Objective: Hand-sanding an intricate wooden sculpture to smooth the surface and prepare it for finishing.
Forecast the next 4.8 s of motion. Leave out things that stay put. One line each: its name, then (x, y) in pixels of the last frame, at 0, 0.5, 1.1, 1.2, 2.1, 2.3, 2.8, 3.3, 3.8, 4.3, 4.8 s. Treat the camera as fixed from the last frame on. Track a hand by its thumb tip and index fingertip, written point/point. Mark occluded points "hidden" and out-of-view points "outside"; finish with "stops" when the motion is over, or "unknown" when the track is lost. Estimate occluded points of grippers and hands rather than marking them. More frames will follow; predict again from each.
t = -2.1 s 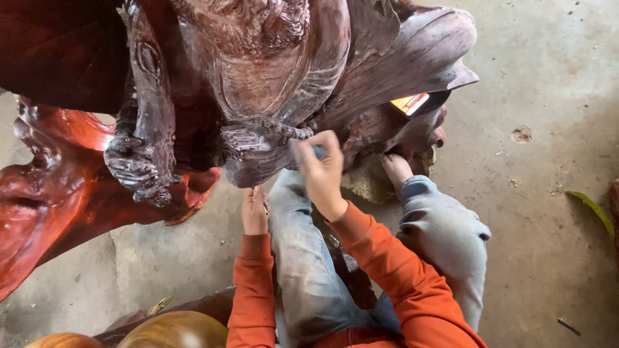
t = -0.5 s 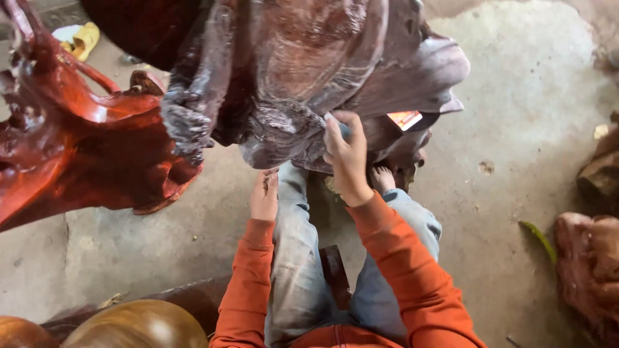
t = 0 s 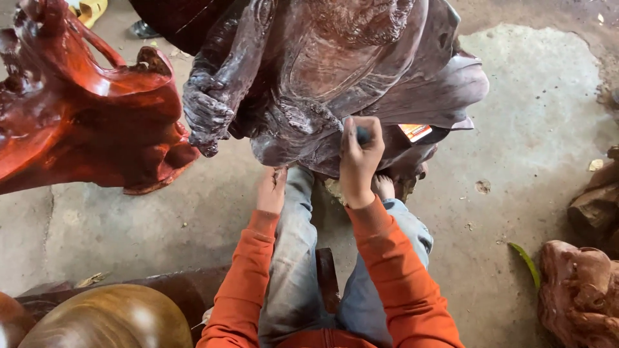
folded blue-grey sandpaper piece: (361, 134) (364, 139) (363, 137) (359, 137) (358, 143) (368, 154) (356, 145) (332, 159) (332, 160) (341, 171) (278, 200)
small worn grey sandpaper piece: (277, 176) (280, 174) (279, 174) (280, 173) (279, 175) hidden hidden hidden hidden hidden (296, 231)
left hand: (282, 169)/(285, 168) (286, 168)/(287, 165) (285, 168)/(286, 164) (285, 168)/(285, 164) (286, 175)/(284, 165) (291, 179)/(291, 173) (294, 184)/(294, 181) (296, 187)/(295, 183) (294, 187)/(295, 184) (302, 195)/(302, 190) (287, 206)/(288, 200)
right hand: (351, 118)/(347, 125) (356, 121)/(351, 124) (356, 121)/(351, 124) (354, 123)/(350, 126) (353, 129)/(352, 131) (358, 140)/(361, 143) (343, 132)/(342, 141) (314, 147)/(319, 147) (307, 149)/(316, 151) (320, 163)/(327, 167) (277, 222)/(271, 217)

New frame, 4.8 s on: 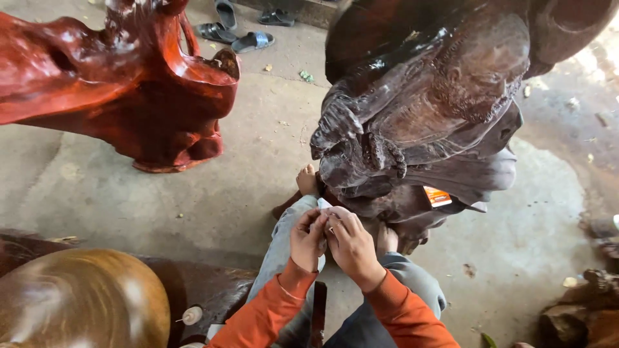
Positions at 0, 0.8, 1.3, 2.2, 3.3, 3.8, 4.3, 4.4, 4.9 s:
folded blue-grey sandpaper piece: (325, 206) (342, 177) (366, 160) hidden (367, 159) (366, 161) (356, 155) (362, 150) hidden
small worn grey sandpaper piece: (322, 242) (339, 235) (337, 240) (332, 237) (338, 244) (335, 246) (331, 242) (331, 243) (323, 246)
left hand: (324, 216)/(325, 210) (340, 184)/(339, 177) (368, 155)/(366, 150) (360, 141)/(361, 133) (368, 158)/(366, 152) (367, 152)/(362, 152) (358, 152)/(357, 148) (359, 144)/(358, 142) (351, 153)/(346, 144)
right hand: (325, 224)/(325, 217) (349, 238)/(342, 221) (347, 241)/(340, 231) (341, 242)/(333, 231) (348, 235)/(342, 228) (345, 237)/(338, 228) (339, 239)/(333, 230) (339, 240)/(334, 231) (334, 243)/(326, 234)

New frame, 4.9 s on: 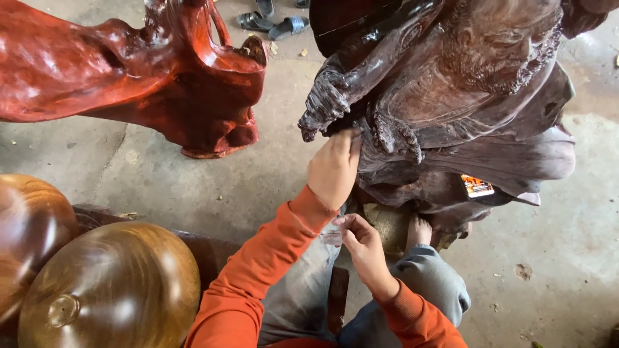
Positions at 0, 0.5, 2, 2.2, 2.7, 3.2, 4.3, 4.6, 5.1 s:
folded blue-grey sandpaper piece: hidden hidden (370, 151) (364, 149) (367, 146) (370, 143) (368, 139) (367, 138) (356, 209)
small worn grey sandpaper piece: (333, 234) (326, 237) (334, 239) (332, 237) (329, 233) (329, 232) (327, 236) (327, 235) (361, 216)
left hand: (356, 140)/(349, 131) (357, 126)/(353, 125) (368, 143)/(367, 142) (362, 143)/(364, 136) (367, 140)/(373, 139) (369, 142)/(373, 145) (367, 133)/(370, 132) (369, 137)/(371, 139) (347, 218)/(348, 219)
right hand: (344, 232)/(336, 222) (339, 234)/(331, 226) (334, 233)/(325, 221) (333, 233)/(325, 227) (338, 233)/(329, 224) (337, 233)/(328, 221) (338, 232)/(329, 223) (339, 233)/(329, 222) (364, 221)/(362, 201)

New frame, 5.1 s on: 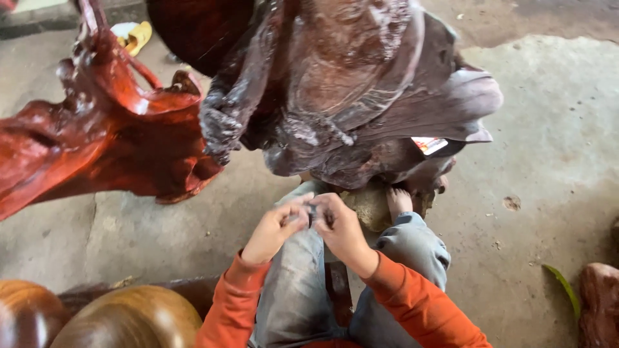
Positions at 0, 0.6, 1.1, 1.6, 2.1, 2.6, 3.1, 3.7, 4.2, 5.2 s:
folded blue-grey sandpaper piece: (310, 210) hidden hidden hidden hidden hidden hidden (308, 208) (429, 134) (457, 103)
small worn grey sandpaper piece: (317, 215) (289, 227) (292, 248) (295, 255) (299, 262) (300, 261) (299, 262) (303, 220) (281, 191) (284, 195)
left hand: (306, 221)/(307, 221) (291, 233)/(294, 231) (297, 248)/(298, 249) (301, 251)/(301, 252) (306, 255)/(305, 254) (306, 253)/(305, 250) (304, 254)/(304, 252) (304, 212)/(306, 212) (289, 202)/(284, 190) (292, 206)/(289, 192)
right hand: (321, 217)/(312, 200) (334, 175)/(364, 142) (318, 173)/(345, 138) (308, 178)/(336, 146) (308, 176)/(333, 146) (299, 186)/(321, 147) (301, 193)/(318, 152) (308, 218)/(307, 214) (427, 135)/(425, 137) (466, 96)/(465, 106)

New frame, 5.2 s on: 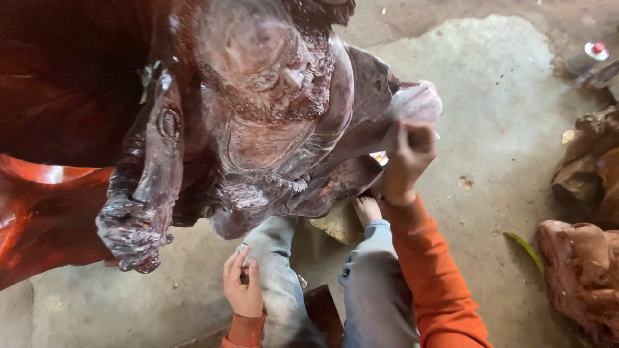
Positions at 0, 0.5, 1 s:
right hand: (406, 120)/(407, 132) (416, 112)/(417, 124) (402, 126)/(402, 133)

